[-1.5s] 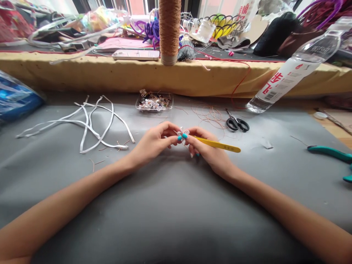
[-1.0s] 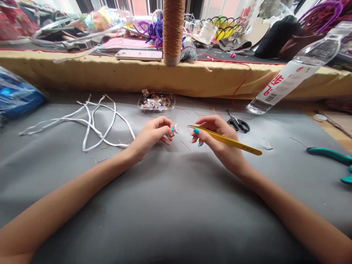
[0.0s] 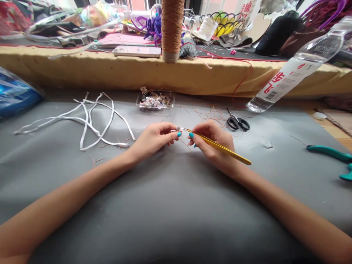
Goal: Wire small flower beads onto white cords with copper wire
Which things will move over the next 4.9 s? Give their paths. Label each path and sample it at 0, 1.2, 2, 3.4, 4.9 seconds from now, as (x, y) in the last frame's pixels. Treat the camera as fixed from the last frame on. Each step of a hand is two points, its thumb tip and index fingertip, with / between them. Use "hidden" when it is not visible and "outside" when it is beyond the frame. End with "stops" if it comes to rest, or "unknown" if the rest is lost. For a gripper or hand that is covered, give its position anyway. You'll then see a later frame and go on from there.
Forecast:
yellow tweezers: (219, 147) (209, 166) (215, 145) (181, 169) (167, 173)
white cord: (109, 123) (109, 123) (109, 123) (109, 123) (152, 82)
white cord with thin tail: (117, 113) (117, 113) (117, 113) (127, 125) (135, 53)
left hand: (180, 134)/(181, 134) (177, 139)/(178, 146) (181, 136)/(180, 132) (124, 108)/(119, 104) (139, 101)/(147, 91)
right hand: (192, 137)/(194, 134) (187, 146)/(184, 146) (192, 131)/(188, 131) (181, 155)/(172, 145) (172, 184)/(157, 154)

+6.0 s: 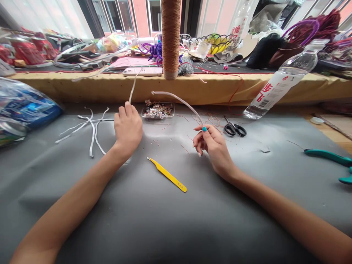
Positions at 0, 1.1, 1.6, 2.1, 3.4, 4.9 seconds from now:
white cord: (190, 107) (181, 151) (182, 149) (180, 150) (180, 148) (178, 141)
white cord with thin tail: (131, 97) (130, 119) stops
left hand: (138, 117)/(141, 107) (161, 133)/(174, 126) (172, 129)/(173, 133) (173, 132)/(172, 138) (176, 132)/(169, 137) (171, 127)/(166, 134)
right hand: (202, 127)/(197, 132) (180, 146)/(174, 154) (179, 151)/(175, 154) (179, 150)/(181, 154) (178, 149)/(181, 153) (179, 154)/(176, 153)

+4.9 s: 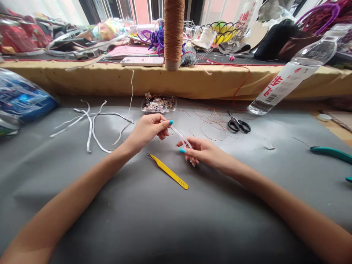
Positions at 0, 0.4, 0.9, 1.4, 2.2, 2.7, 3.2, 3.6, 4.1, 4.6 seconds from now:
white cord: (181, 136) (178, 135) (176, 132) (182, 139) (186, 132) (189, 131) (192, 132) (191, 135) (192, 141) (189, 164)
left hand: (173, 122)/(168, 129) (169, 118)/(164, 127) (167, 119)/(163, 127) (178, 136)/(179, 138) (173, 133)/(180, 135) (172, 131)/(180, 135) (178, 138)/(184, 137) (180, 145)/(181, 151) (184, 150)/(180, 154) (185, 134)/(185, 141)
right hand: (181, 150)/(177, 150) (183, 150)/(177, 152) (183, 143)/(189, 153) (184, 140)/(185, 152) (194, 129)/(189, 135) (201, 124)/(198, 125) (190, 133)/(186, 133) (192, 130)/(188, 136) (197, 128)/(190, 134) (184, 141)/(190, 154)

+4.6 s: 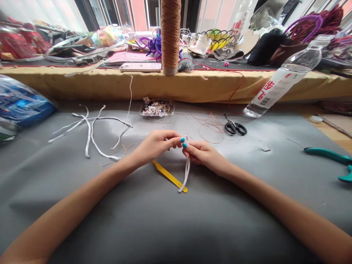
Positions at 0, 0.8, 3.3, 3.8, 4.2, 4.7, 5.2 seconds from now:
white cord: (187, 166) (188, 177) (187, 174) (186, 174) (183, 157) (187, 173) (181, 145)
left hand: (183, 138)/(183, 144) (183, 145)/(183, 142) unknown
right hand: (182, 144)/(188, 157) (179, 153)/(190, 163) (178, 154)/(189, 165) (179, 154)/(189, 166) (178, 154)/(188, 165) (180, 152)/(190, 162) (178, 153)/(183, 164)

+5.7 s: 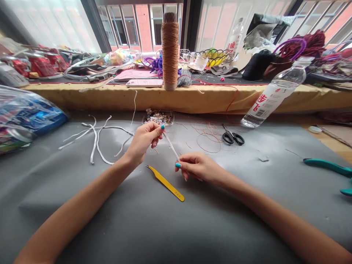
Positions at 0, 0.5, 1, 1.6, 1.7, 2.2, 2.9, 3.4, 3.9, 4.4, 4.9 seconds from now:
white cord: (172, 147) (172, 140) (171, 140) (171, 135) (176, 135) (179, 136) (175, 135) (176, 136) (171, 138) (187, 159) (183, 149)
left hand: (166, 127)/(162, 134) (187, 150)/(185, 154) (178, 145)/(176, 156) (175, 146)/(177, 145) (175, 145)/(177, 145) (176, 149)/(183, 149) (177, 148)/(181, 149) (178, 148)/(181, 149) (176, 146)/(177, 148) (176, 149)/(184, 147) (176, 153)/(187, 149)
right hand: (176, 164)/(175, 172) (176, 159)/(177, 168) (177, 159)/(173, 158) (180, 151)/(178, 157) (182, 149)/(178, 153) (183, 148)/(181, 154) (182, 150)/(180, 157) (182, 149)/(177, 155) (178, 154)/(178, 161) (179, 153)/(176, 159) (180, 153)/(183, 164)

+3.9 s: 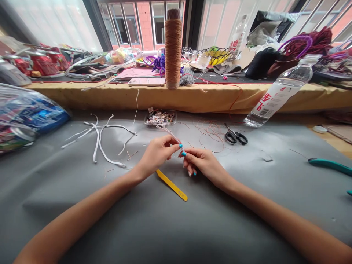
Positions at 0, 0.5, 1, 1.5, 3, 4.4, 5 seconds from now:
white cord: (174, 137) (191, 158) (187, 148) (185, 152) (186, 147) (186, 166) (190, 163)
left hand: (180, 146)/(180, 148) (179, 149)/(187, 147) (179, 152)/(190, 148) (178, 149)/(187, 150) (182, 144)/(182, 146) (184, 148)/(189, 147) (185, 148)/(181, 149)
right hand: (182, 153)/(181, 160) (183, 153)/(179, 159) (184, 152)/(187, 163) (185, 155)/(183, 159) (187, 150)/(186, 158) (184, 159)/(188, 167) (184, 155)/(182, 165)

